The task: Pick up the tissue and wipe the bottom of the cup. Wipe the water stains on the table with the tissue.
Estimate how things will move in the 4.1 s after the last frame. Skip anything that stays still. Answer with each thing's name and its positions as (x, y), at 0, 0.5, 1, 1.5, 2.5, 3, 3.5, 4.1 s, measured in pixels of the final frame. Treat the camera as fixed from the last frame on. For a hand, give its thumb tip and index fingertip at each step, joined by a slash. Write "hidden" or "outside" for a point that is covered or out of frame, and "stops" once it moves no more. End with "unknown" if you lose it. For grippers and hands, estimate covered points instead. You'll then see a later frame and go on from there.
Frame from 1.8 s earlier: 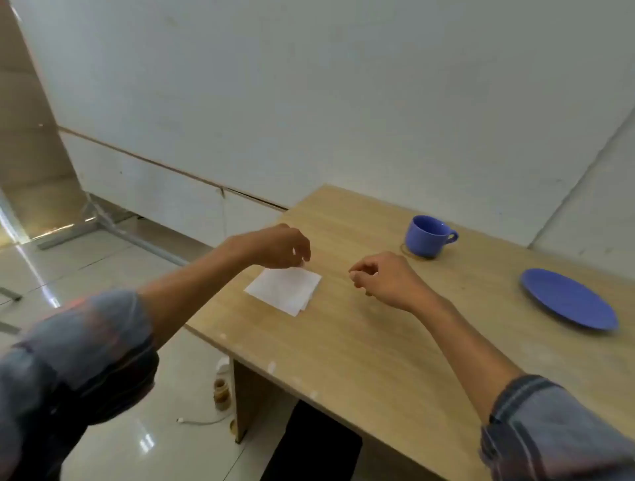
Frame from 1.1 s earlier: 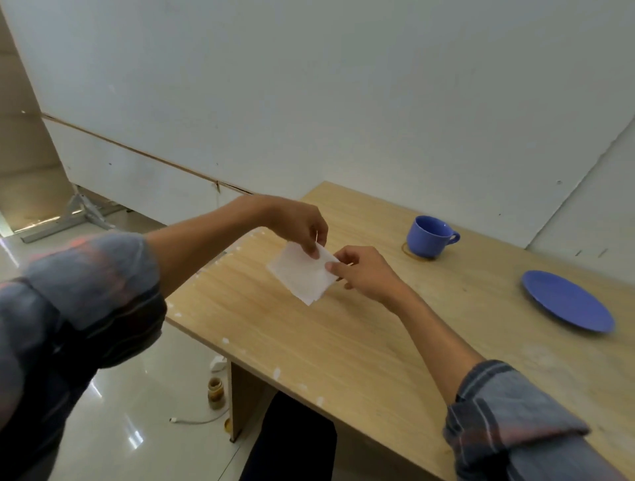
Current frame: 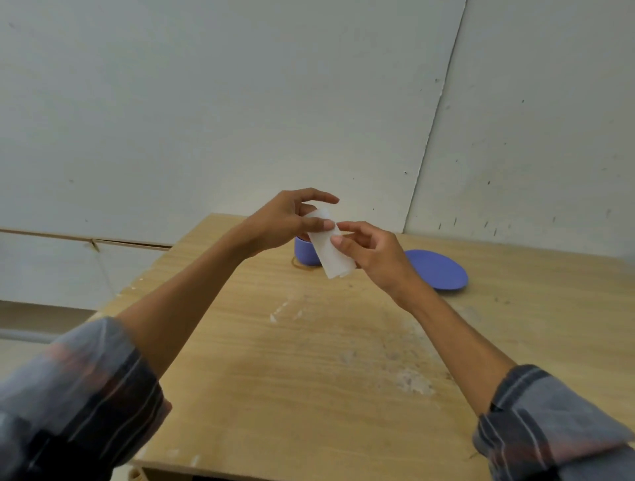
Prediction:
white tissue: (328, 244) (362, 232) (345, 227) (328, 225) (257, 223) (270, 220) (306, 199) (322, 219)
blue cup: (307, 251) (307, 251) (307, 251) (310, 240) (235, 235) stops
left hand: (332, 221)/(338, 200) (302, 221)/(307, 224) (300, 230)/(300, 226) (316, 252)/(306, 226) (234, 246)/(232, 220) (237, 229)/(233, 206) (304, 206)/(304, 211) (318, 206)/(318, 207)
right hand: (335, 237)/(335, 224) (374, 233)/(362, 220) (358, 231)/(346, 229) (335, 238)/(330, 235) (258, 229)/(256, 230) (278, 226)/(272, 220) (313, 215)/(313, 205) (334, 206)/(342, 187)

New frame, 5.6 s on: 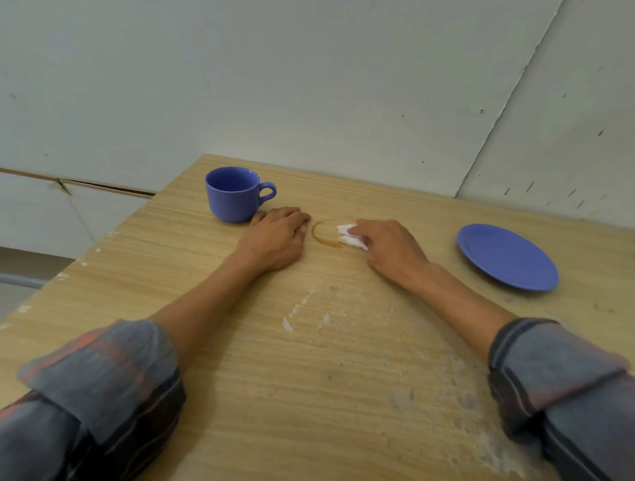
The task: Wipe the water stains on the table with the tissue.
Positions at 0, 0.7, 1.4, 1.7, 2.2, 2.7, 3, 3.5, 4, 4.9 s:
white tissue: (352, 236) (354, 218) (349, 217) (339, 246) (345, 232) (345, 214) (338, 209) (323, 204) (330, 245) (328, 229)
left hand: (303, 226)/(308, 214) (303, 227)/(308, 214) (303, 227)/(308, 215) (303, 224)/(311, 218) (336, 205)/(345, 226) (339, 209)/(340, 204) (335, 199)/(341, 197) (315, 204)/(319, 200) (316, 237)/(326, 238) (319, 224)/(324, 226)
right hand: (356, 236)/(347, 233) (367, 221)/(361, 218) (366, 219)/(355, 217) (352, 250)/(341, 250) (346, 224)/(353, 213) (354, 208)/(358, 204) (342, 209)/(346, 201) (364, 228)/(355, 227) (371, 244)/(360, 238) (367, 250)/(369, 228)

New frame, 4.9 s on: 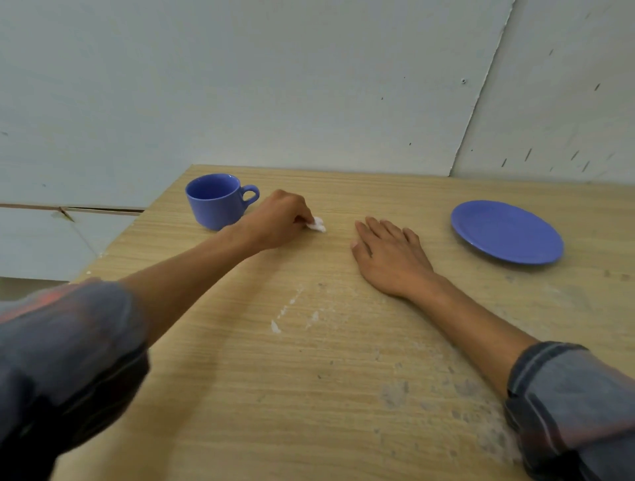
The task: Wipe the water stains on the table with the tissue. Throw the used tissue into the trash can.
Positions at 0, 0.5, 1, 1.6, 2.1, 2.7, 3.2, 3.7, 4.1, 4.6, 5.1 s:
white tissue: (316, 224) (334, 222) (327, 253) (346, 245) (316, 231) (354, 221) (329, 240) (345, 213) (309, 218) (339, 258) (511, 162)
left hand: (305, 220)/(312, 222) (316, 218)/(326, 219) (308, 250)/(320, 250) (325, 242)/(338, 243) (295, 231)/(305, 230) (335, 216)/(347, 216) (309, 236)/(321, 236) (333, 211)/(334, 213) (293, 215)/(305, 214) (323, 250)/(339, 257) (494, 157)/(506, 155)
right hand: (356, 241)/(358, 218) (367, 241)/(372, 217) (370, 249)/(378, 224) (368, 248)/(378, 224) (367, 248)/(378, 225) (368, 249)/(382, 224) (366, 249)/(383, 225) (363, 250)/(382, 226) (362, 249)/(383, 225) (388, 238)/(381, 239) (519, 177)/(521, 165)

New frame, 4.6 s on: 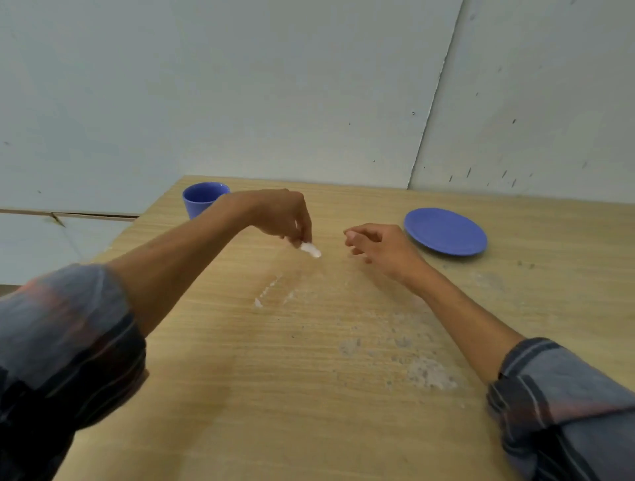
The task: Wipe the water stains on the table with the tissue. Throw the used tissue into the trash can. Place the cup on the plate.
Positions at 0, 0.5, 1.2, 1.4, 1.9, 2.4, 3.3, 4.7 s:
white tissue: (310, 249) (415, 174) outside outside outside outside hidden hidden
left hand: (297, 243)/(309, 248) (403, 170)/(412, 169) outside outside outside outside outside (408, 221)/(410, 223)
right hand: (348, 233)/(343, 235) (421, 184)/(423, 176) outside outside outside outside outside (486, 236)/(473, 234)

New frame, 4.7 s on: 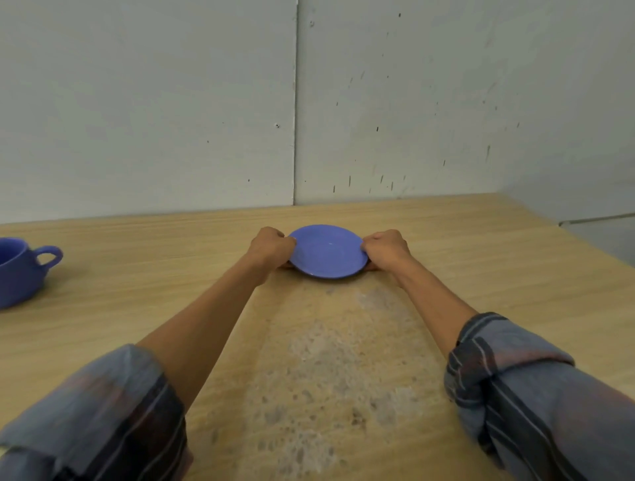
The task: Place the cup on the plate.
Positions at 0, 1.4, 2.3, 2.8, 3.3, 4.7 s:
blue cup: (14, 272) (14, 272) (14, 272) (22, 270) (126, 246) (159, 262)
blue plate: (327, 251) (171, 276) stops
left hand: (288, 245)/(291, 246) (105, 286)/(118, 284) outside outside (107, 258)/(98, 220) (148, 278)/(143, 239)
right hand: (368, 249)/(357, 248) (220, 272)/(212, 272) (33, 250)/(48, 235) (55, 253)/(43, 250) (161, 234)/(151, 230) (192, 257)/(190, 245)

